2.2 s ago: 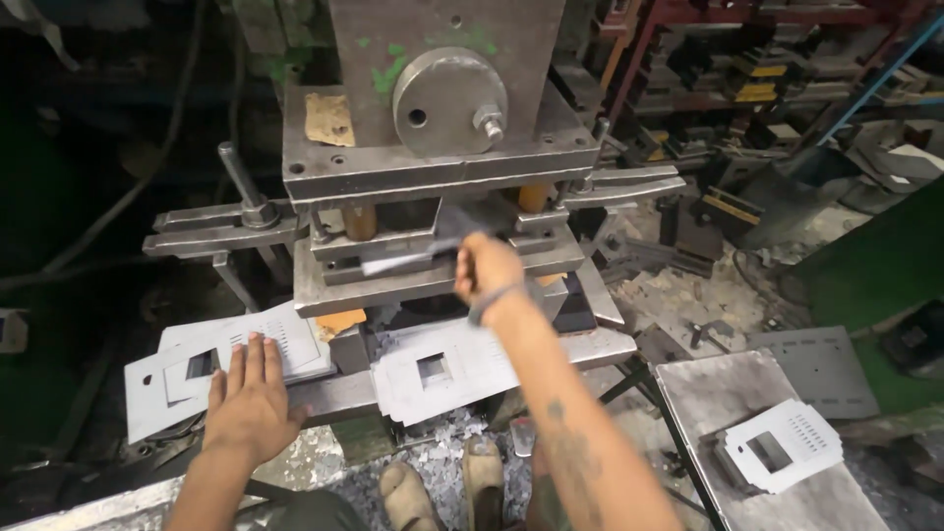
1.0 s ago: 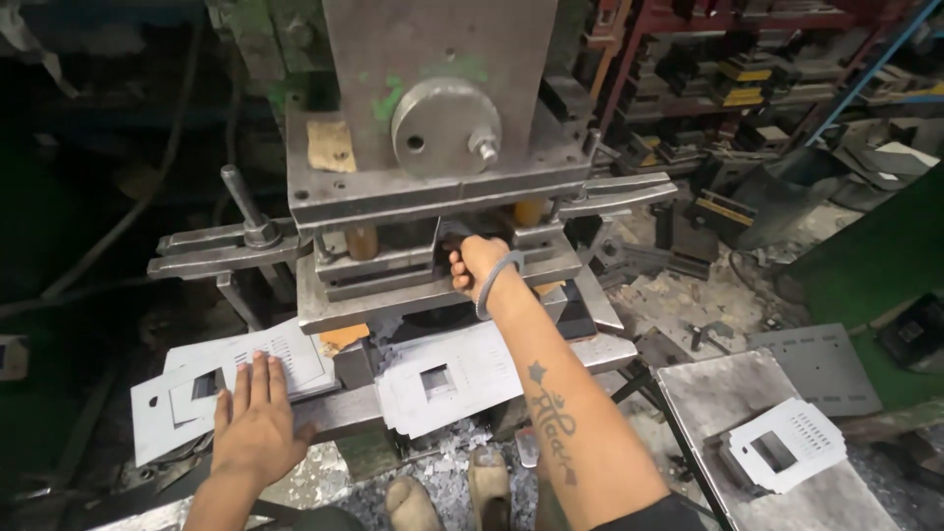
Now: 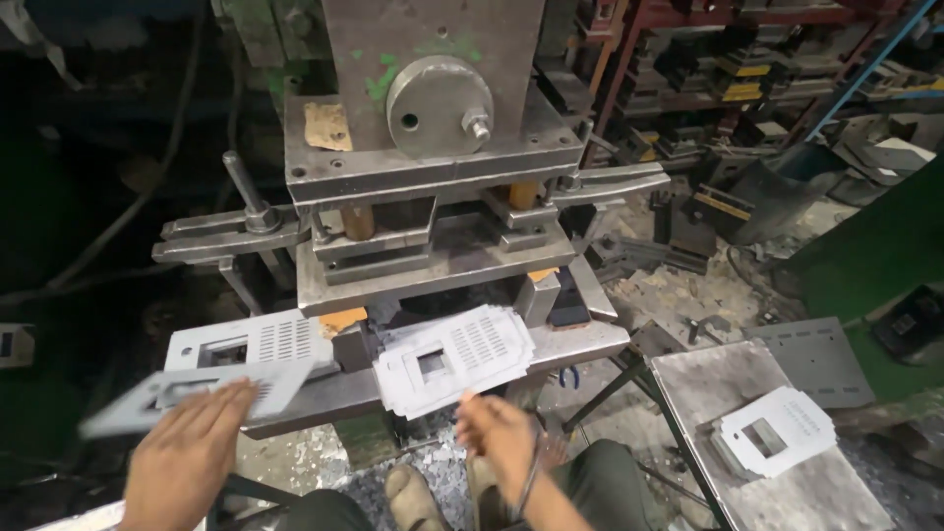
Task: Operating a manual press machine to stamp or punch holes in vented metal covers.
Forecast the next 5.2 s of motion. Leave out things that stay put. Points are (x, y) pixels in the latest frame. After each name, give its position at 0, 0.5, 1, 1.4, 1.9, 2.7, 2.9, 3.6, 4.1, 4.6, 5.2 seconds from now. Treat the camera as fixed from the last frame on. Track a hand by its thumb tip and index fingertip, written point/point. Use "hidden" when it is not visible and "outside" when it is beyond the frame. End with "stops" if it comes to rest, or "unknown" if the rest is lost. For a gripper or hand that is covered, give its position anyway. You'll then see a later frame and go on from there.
vented metal cover: (199, 398) (189, 290) (227, 399) (334, 417) (463, 224) (462, 230) (461, 230) (462, 229) (462, 321) (452, 355) (452, 355)
vented metal cover: hidden hidden hidden (249, 352) (249, 352) (249, 352) (249, 352) (249, 352) (228, 377) (346, 404) (459, 223)
left hand: (232, 420)/(246, 382) (160, 336)/(157, 305) (261, 441)/(270, 409) (351, 469)/(376, 418) (310, 397)/(269, 350) (315, 407)/(271, 344) (316, 404)/(269, 343) (312, 398)/(268, 341) (252, 408)/(270, 369) (352, 453)/(383, 393) (291, 407)/(252, 349)
right hand: (465, 404)/(460, 411) (408, 468)/(394, 463) (428, 482)/(421, 492) (412, 426)/(401, 414) (506, 280)/(498, 273) (470, 238)/(460, 235) (463, 234)/(453, 238) (472, 236)/(454, 232) (494, 353)/(490, 355) (409, 408)/(404, 393) (481, 278)/(474, 280)

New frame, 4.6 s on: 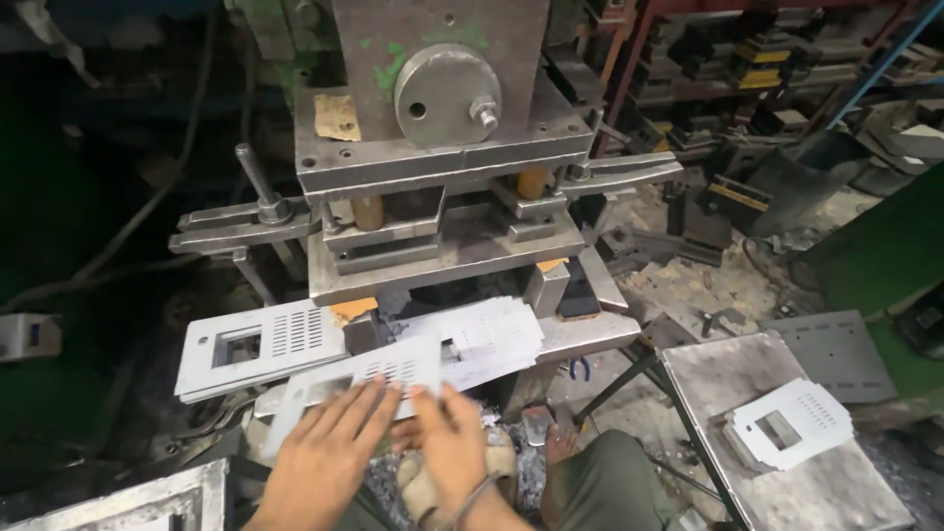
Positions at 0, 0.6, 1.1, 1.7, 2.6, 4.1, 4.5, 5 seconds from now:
vented metal cover: (354, 392) (466, 215) (462, 223) (466, 220) (445, 243) hidden (457, 347) (457, 347)
vented metal cover: (263, 344) (263, 344) (263, 344) (263, 344) (263, 344) (431, 336) (466, 214) (463, 219)
left hand: (361, 440)/(391, 382) (302, 398)/(264, 340) (302, 400)/(263, 342) (303, 393)/(267, 343) (278, 392)/(266, 344) (328, 421)/(317, 367) (301, 410)/(266, 346) (292, 410)/(265, 346)
right hand: (417, 398)/(411, 383) (487, 270)/(481, 271) (484, 227)/(468, 232) (470, 235)/(457, 229) (472, 241)/(472, 262) (478, 359)/(454, 359) (485, 270)/(471, 263) (482, 230)/(467, 232)

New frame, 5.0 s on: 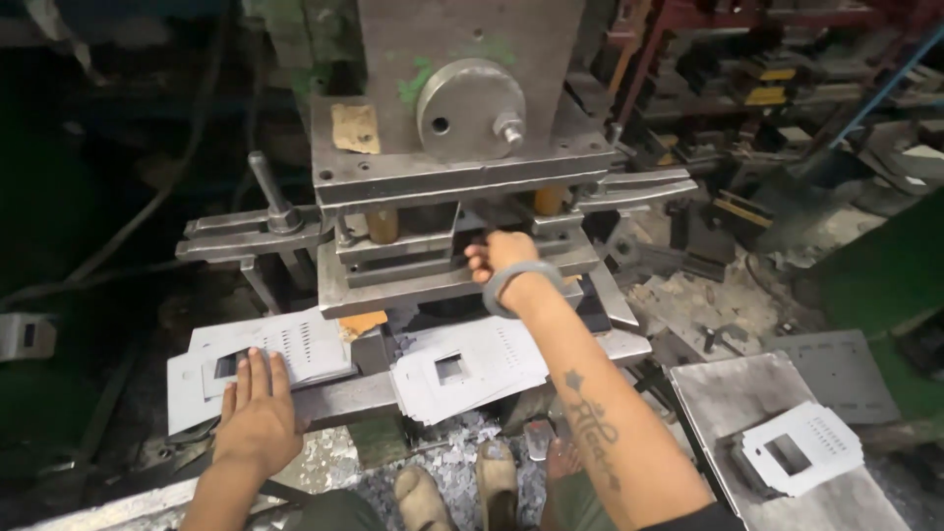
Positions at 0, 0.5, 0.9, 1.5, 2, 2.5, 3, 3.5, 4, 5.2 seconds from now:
vented metal cover: (475, 230) (478, 231) (479, 232) (466, 278) (471, 362) (471, 362) (471, 362) (471, 362) (471, 362) hidden
vented metal cover: (267, 355) (267, 355) (267, 355) (250, 375) (332, 410) (475, 270) (476, 230) (477, 230) (476, 227) (470, 362)
left hand: (294, 422)/(268, 356) (297, 427)/(270, 358) (297, 425)/(269, 357) (293, 418)/(267, 363) (347, 452)/(365, 408) (287, 404)/(264, 343) (274, 422)/(257, 353) (277, 421)/(258, 350) (281, 420)/(260, 352) (232, 400)/(236, 365)
right hand: (492, 240)/(477, 243) (486, 247)/(472, 241) (485, 246)/(471, 239) (498, 304)/(489, 306) (405, 454)/(387, 445) (518, 266)/(511, 273) (473, 242)/(459, 251) (486, 246)/(469, 242) (484, 243)/(466, 239) (496, 409)/(490, 432)

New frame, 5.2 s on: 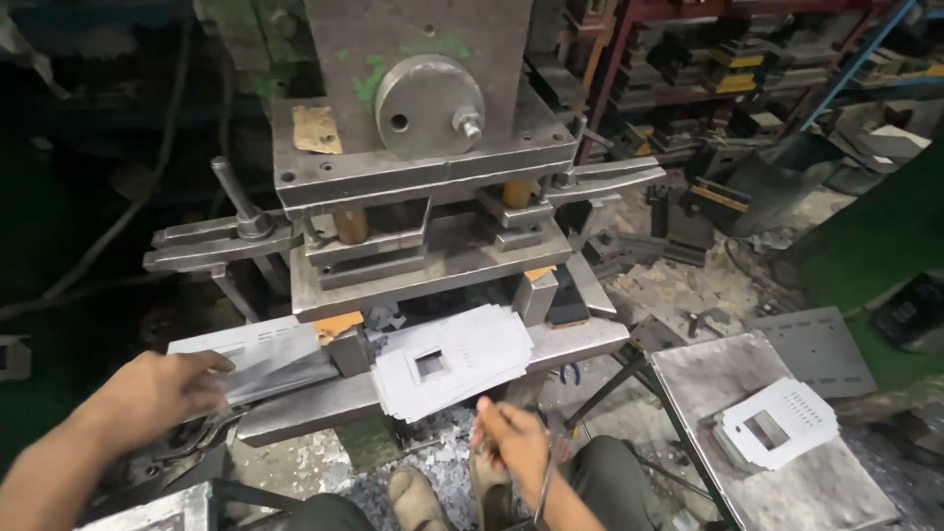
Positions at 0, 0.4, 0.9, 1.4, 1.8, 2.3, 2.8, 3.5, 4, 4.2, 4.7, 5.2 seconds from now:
vented metal cover: (248, 358) (213, 316) (245, 363) (384, 411) (441, 261) (457, 228) (451, 227) (456, 229) (456, 228) (455, 232) (446, 235) (451, 360)
vented metal cover: hidden hidden hidden (232, 363) (232, 363) (232, 363) (232, 363) (232, 363) (232, 363) (232, 363) (248, 389) (284, 419)
left hand: (217, 405)/(221, 371) (143, 360)/(146, 331) (218, 425)/(229, 392) (365, 491)/(357, 462) (318, 405)/(286, 365) (303, 429)/(255, 356) (299, 431)/(256, 359) (305, 429)/(257, 360) (304, 428)/(256, 361) (307, 426)/(257, 360) (283, 424)/(271, 377) (282, 444)/(306, 406)
right hand: (482, 404)/(476, 427) (475, 452)/(465, 465) (475, 480)/(468, 502) (437, 429)/(432, 426) (492, 262)/(482, 259) (498, 258)/(490, 255) (455, 240)/(441, 243) (463, 239)/(449, 242) (462, 237)/(449, 241) (466, 244)/(448, 242) (462, 237)/(457, 238) (434, 439)/(423, 423)

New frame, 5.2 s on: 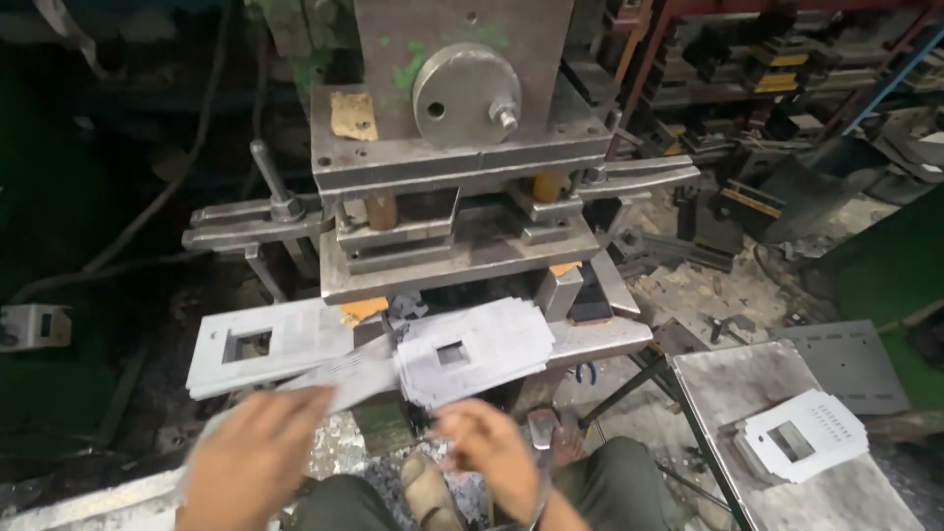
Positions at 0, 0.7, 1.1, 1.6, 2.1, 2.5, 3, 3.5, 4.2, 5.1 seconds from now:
vented metal cover: (302, 398) (458, 239) (478, 225) (475, 213) (473, 219) (477, 219) (476, 221) (469, 304) (470, 352) (470, 352)
vented metal cover: (270, 342) (270, 342) (270, 342) (270, 342) (270, 342) (270, 342) (270, 342) (261, 343) (337, 443) (479, 224)
left hand: (300, 422)/(325, 386) (286, 410)/(253, 344) (294, 416)/(254, 347) (304, 416)/(257, 350) (308, 414)/(259, 349) (307, 413)/(258, 350) (301, 414)/(256, 349) (235, 393)/(249, 350) (304, 501)/(302, 489) (323, 405)/(283, 342)
right hand: (448, 427)/(437, 411) (525, 252)/(509, 245) (499, 240)/(490, 234) (478, 220)/(470, 221) (477, 232)/(467, 225) (469, 221)/(466, 226) (481, 236)/(472, 228) (504, 341)/(501, 352) (396, 502)/(379, 481) (474, 235)/(463, 235)

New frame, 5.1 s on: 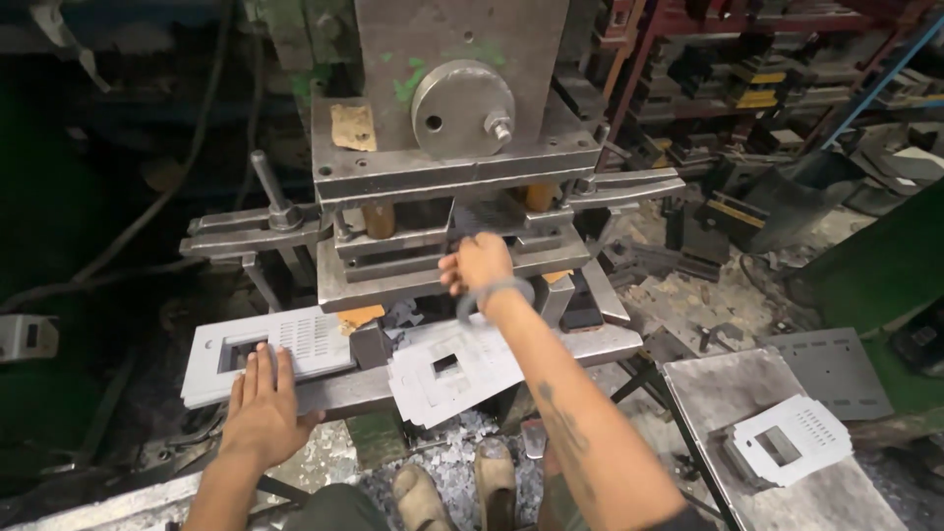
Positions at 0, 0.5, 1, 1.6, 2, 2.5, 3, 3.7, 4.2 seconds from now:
vented metal cover: (472, 233) (473, 225) (473, 223) (474, 230) (469, 224) (480, 348) hidden hidden hidden
stack of vented metal covers: hidden hidden hidden hidden hidden (474, 356) (484, 385) (503, 442) (473, 341)
left hand: (316, 414)/(276, 351) (316, 417)/(274, 356) (319, 413)/(274, 353) (314, 411)/(273, 348) (306, 396)/(263, 346) (488, 345)/(460, 310) (472, 360)/(447, 350) (486, 402)/(476, 414) (442, 393)/(417, 393)
right hand: (467, 244)/(456, 244) (483, 238)/(478, 233) (472, 227)/(463, 233) (482, 242)/(469, 239) (468, 230)/(464, 240) (487, 436)/(485, 464) (493, 373)/(481, 375) (512, 471)/(509, 450) (497, 353)/(493, 322)

